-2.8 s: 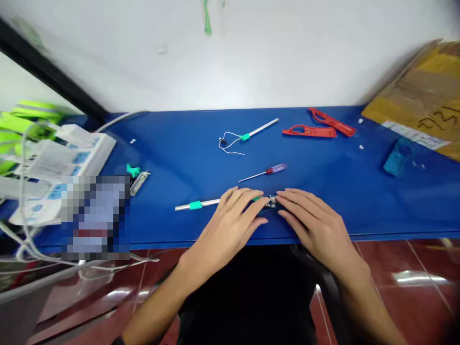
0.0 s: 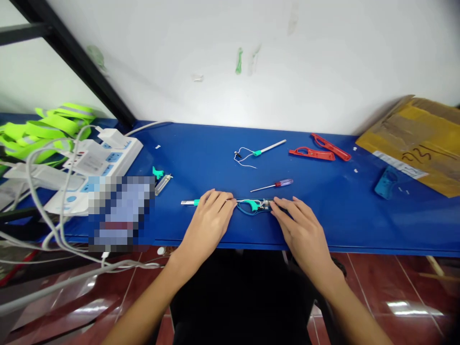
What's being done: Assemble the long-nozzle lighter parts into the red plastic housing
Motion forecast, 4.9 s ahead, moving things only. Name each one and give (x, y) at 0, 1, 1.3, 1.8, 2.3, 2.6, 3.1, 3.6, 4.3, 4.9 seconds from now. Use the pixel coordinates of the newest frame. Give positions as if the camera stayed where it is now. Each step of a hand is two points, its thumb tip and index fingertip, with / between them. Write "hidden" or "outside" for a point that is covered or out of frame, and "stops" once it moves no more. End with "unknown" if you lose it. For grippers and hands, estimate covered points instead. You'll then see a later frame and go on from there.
blue long-nozzle lighter body: (246, 204) (255, 208) (254, 208) (252, 213) (247, 214) stops
blue plastic housing half: (387, 181) (387, 180) (355, 187) (271, 209) (269, 219) (270, 219) (268, 219) (268, 221) (268, 219) (265, 219)
left hand: (232, 207)/(239, 204) (231, 211)/(242, 208) (239, 210)/(244, 208) (242, 214)/(245, 211) (242, 215)/(245, 204) (243, 215)/(248, 204) (244, 216)/(247, 209) stops
right hand: (282, 215)/(266, 203) (387, 185)/(389, 183) (344, 197)/(354, 174) (277, 217)/(272, 199) (272, 224)/(267, 206) (270, 226)/(263, 208) (272, 226)/(263, 214) (274, 228)/(267, 218) (272, 226)/(265, 212) (271, 227)/(260, 214)

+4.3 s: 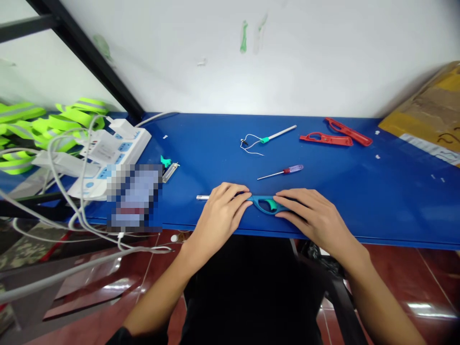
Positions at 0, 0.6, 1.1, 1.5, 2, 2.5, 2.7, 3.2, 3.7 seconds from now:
blue long-nozzle lighter body: (254, 199) (253, 200) (256, 201) (255, 201) (256, 201) (258, 193) (253, 185) (239, 178) (223, 174)
blue plastic housing half: (275, 204) (272, 204) (275, 205) (275, 205) (273, 204) (283, 207) (277, 204) (267, 206) (253, 208)
left hand: (251, 203)/(255, 196) (250, 203)/(257, 195) (251, 204)/(256, 195) (251, 203)/(258, 194) (252, 202)/(256, 195) (250, 191)/(257, 186) (239, 185)/(259, 170) (249, 183)/(253, 180) (240, 159)/(236, 182)
right hand: (280, 212)/(272, 198) (279, 214)/(267, 201) (281, 214)/(274, 199) (280, 214)/(274, 196) (283, 210)/(274, 198) (283, 218)/(282, 212) (280, 218)/(281, 227) (269, 224)/(273, 238) (259, 221)/(253, 213)

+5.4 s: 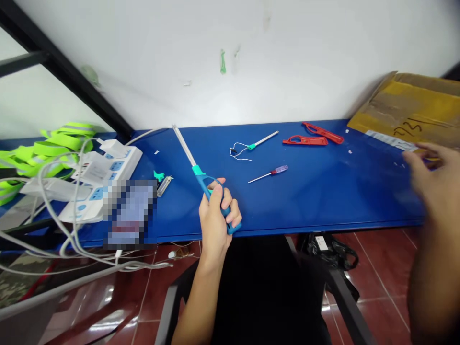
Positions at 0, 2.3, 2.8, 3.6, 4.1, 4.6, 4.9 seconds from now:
blue long-nozzle lighter body: (203, 182) (218, 171) (212, 176) (215, 171) (216, 172) (206, 180) (208, 176)
blue plastic housing half: (224, 211) (224, 188) (231, 199) (231, 198) (231, 199) (224, 199) (224, 198)
left hand: (222, 181)/(223, 182) (231, 174)/(236, 173) (224, 175)/(231, 172) (228, 176)/(236, 174) (226, 175)/(235, 173) (214, 176)/(224, 172) (214, 176)/(227, 171)
right hand: (389, 149)/(412, 146) (298, 194)/(300, 191) (252, 210)/(241, 208) (244, 213)/(239, 214) (244, 217)/(236, 218) (254, 210)/(245, 185) (280, 178)/(277, 171)

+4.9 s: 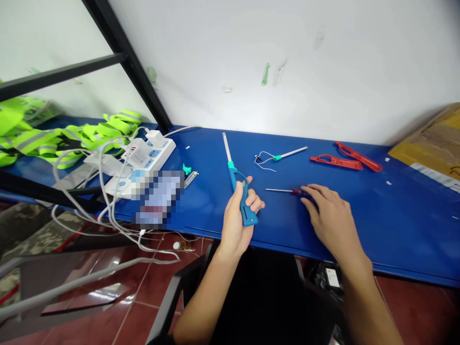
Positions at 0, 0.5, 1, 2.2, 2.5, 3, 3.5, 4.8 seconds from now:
blue long-nozzle lighter body: (234, 178) (238, 176) (240, 175) (249, 175) (248, 174) (253, 173) (252, 172) (248, 175)
small screwdriver with red and purple handle: (293, 192) (290, 219) (287, 214) (290, 229) (290, 227) (289, 232) (290, 230) (292, 228)
left hand: (240, 180)/(253, 177) (237, 180)/(246, 189) (239, 180)/(246, 191) (247, 181)/(256, 186) (247, 181)/(257, 190) (252, 181)/(258, 203) (251, 182)/(258, 200) (247, 182)/(256, 195)
right hand: (304, 195)/(301, 187) (306, 216)/(299, 213) (302, 212)/(296, 211) (302, 233)/(295, 233) (301, 226)/(298, 230) (309, 243)/(293, 240) (297, 234)/(297, 230) (299, 228)/(298, 226)

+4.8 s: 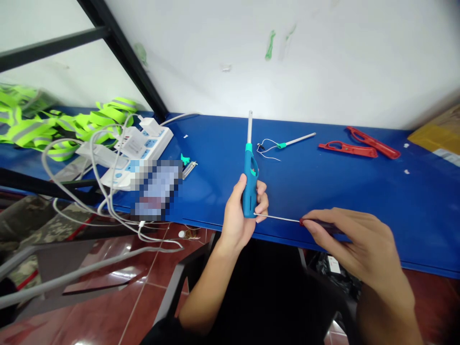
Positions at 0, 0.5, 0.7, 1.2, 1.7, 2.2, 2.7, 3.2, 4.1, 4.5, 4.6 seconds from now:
small screwdriver with red and purple handle: (298, 221) (302, 220) (301, 220) (305, 222) (306, 222) (302, 221) (307, 222) (306, 220) (306, 227) (305, 221) (303, 219)
left hand: (249, 172)/(259, 186) (251, 172)/(259, 183) (252, 172)/(261, 185) (250, 172)/(261, 188) (249, 172)/(266, 181) (254, 174)/(266, 188) (250, 174)/(268, 187) (250, 173)/(268, 181) (252, 173)/(266, 194) (251, 173)/(269, 185) (250, 173)/(269, 185)
right hand: (306, 222)/(305, 220) (310, 220)/(307, 220) (309, 221)/(307, 220) (314, 222)/(312, 222) (315, 222)/(313, 221) (314, 227)/(307, 220) (316, 227)/(312, 222) (316, 226)/(310, 220) (334, 237)/(310, 242) (316, 233)/(307, 232) (315, 229)/(305, 227)

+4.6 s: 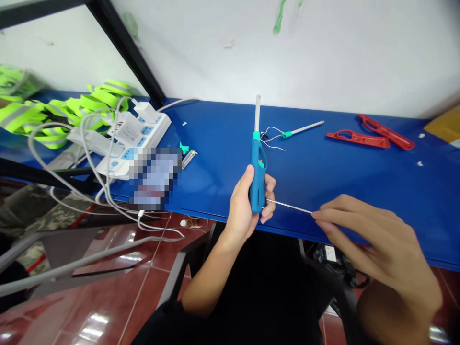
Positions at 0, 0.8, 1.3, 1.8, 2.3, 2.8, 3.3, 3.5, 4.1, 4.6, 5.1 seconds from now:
blue long-nozzle lighter body: (256, 153) (258, 152) (260, 151) (261, 145) (256, 147) (252, 146) (255, 146) (255, 146) stops
blue plastic housing half: (258, 182) (259, 182) (259, 182) (259, 165) (255, 182) stops
small screwdriver with red and purple handle: (309, 212) (305, 219) (300, 220) (304, 217) (299, 223) (300, 212) (300, 211) (299, 212) (298, 212) (297, 210) (297, 214)
left hand: (253, 163)/(273, 175) (254, 162)/(274, 180) (253, 161)/(272, 190) (269, 168)/(264, 182) (261, 165)/(262, 179) (259, 164)/(260, 177) stops
right hand: (321, 222)/(311, 219) (318, 226)/(310, 227) (315, 229)/(302, 224) (308, 223)/(310, 216) (303, 230)/(311, 232) (308, 222)/(306, 212) (300, 220)/(308, 210) (301, 221)/(312, 220) (302, 217)/(305, 216) (297, 219)/(298, 207) (297, 221)/(299, 212)

